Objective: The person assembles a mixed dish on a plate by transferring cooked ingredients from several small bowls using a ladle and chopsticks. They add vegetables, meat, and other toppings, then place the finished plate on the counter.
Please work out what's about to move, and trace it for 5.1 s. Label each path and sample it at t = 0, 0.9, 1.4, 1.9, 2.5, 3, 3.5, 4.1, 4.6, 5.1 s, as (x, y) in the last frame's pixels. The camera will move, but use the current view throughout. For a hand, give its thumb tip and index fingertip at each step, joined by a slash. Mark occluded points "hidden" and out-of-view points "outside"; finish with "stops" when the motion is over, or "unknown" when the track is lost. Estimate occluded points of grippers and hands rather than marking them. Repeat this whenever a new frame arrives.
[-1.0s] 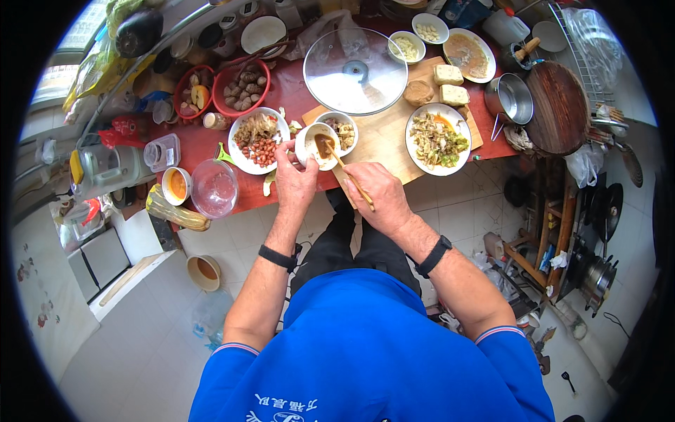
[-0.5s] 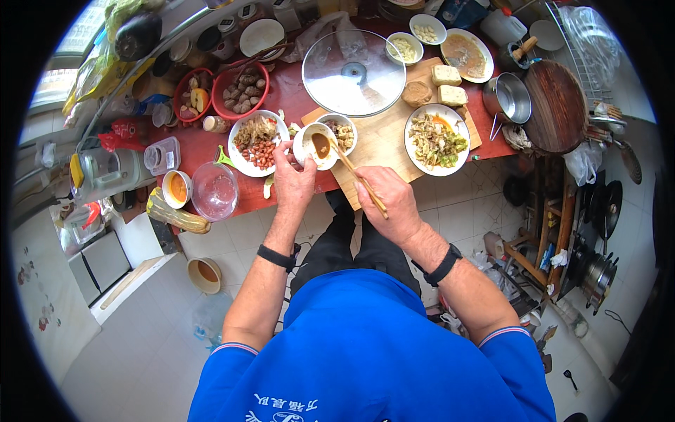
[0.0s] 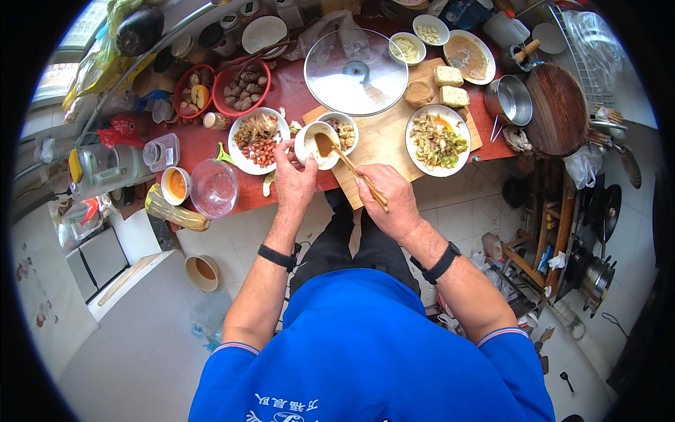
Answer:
small white sauce bowl: (317, 145) (320, 145) (313, 146) (308, 147) (375, 145) (429, 131) (432, 142) (440, 147) (433, 151) (390, 167)
pair of wooden chopsticks: (359, 176) (367, 177) (369, 177) (368, 177) (501, 184) (518, 190) (518, 194) (511, 197) (507, 192) (512, 179)
left hand: (311, 155)/(292, 142) (312, 157)/(293, 142) (300, 158)/(284, 142) (294, 157)/(279, 148) (361, 153)/(342, 142) (415, 134)/(395, 119) (422, 148)/(408, 125) (431, 158)/(423, 131) (429, 154)/(416, 130) (377, 172)/(360, 164)
right hand: (361, 182)/(361, 171) (368, 184)/(368, 172) (369, 183)/(368, 170) (365, 182)/(365, 170) (503, 185)/(501, 178) (521, 192)/(518, 186) (521, 195)/(519, 189) (513, 198)/(511, 192) (510, 193)/(508, 187) (518, 178)/(513, 172)

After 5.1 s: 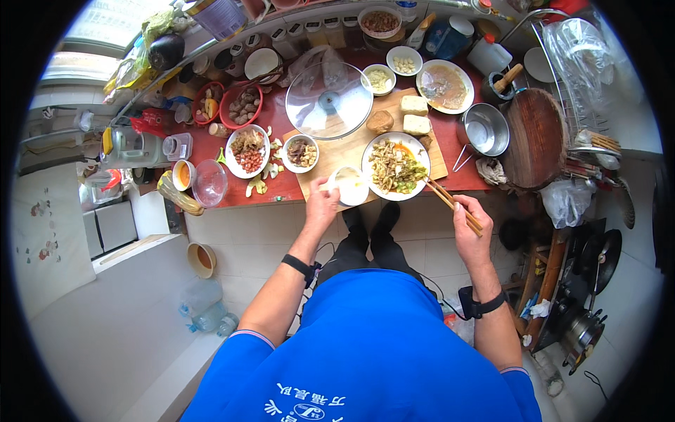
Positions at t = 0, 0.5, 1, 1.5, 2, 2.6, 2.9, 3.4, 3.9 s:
small white sauce bowl: (349, 187) (333, 182) stops
pair of wooden chopsticks: (452, 206) (467, 200) (477, 184) (499, 195) (498, 196) (496, 198) (493, 192) (465, 195) (400, 213)
white plate of fish in orange broth: (445, 87) (445, 87) (445, 87) (445, 87) (442, 88) (451, 75) (444, 77) (392, 124) (292, 221)
left hand: (338, 190)/(326, 182) (323, 191)/(318, 187) (410, 142)/(412, 146) (432, 113)/(432, 120) (430, 117)/(432, 119) (438, 105)/(436, 106) (423, 104)/(425, 103) (365, 159)/(368, 154) (283, 250)/(286, 243)
right hand: (458, 205)/(456, 198) (477, 190)/(470, 196) (486, 173)/(481, 182) (503, 186)/(502, 192) (502, 190)/(501, 193) (500, 192)/(499, 194) (497, 185)/(497, 189) (469, 187)/(469, 191) (401, 205)/(404, 206)

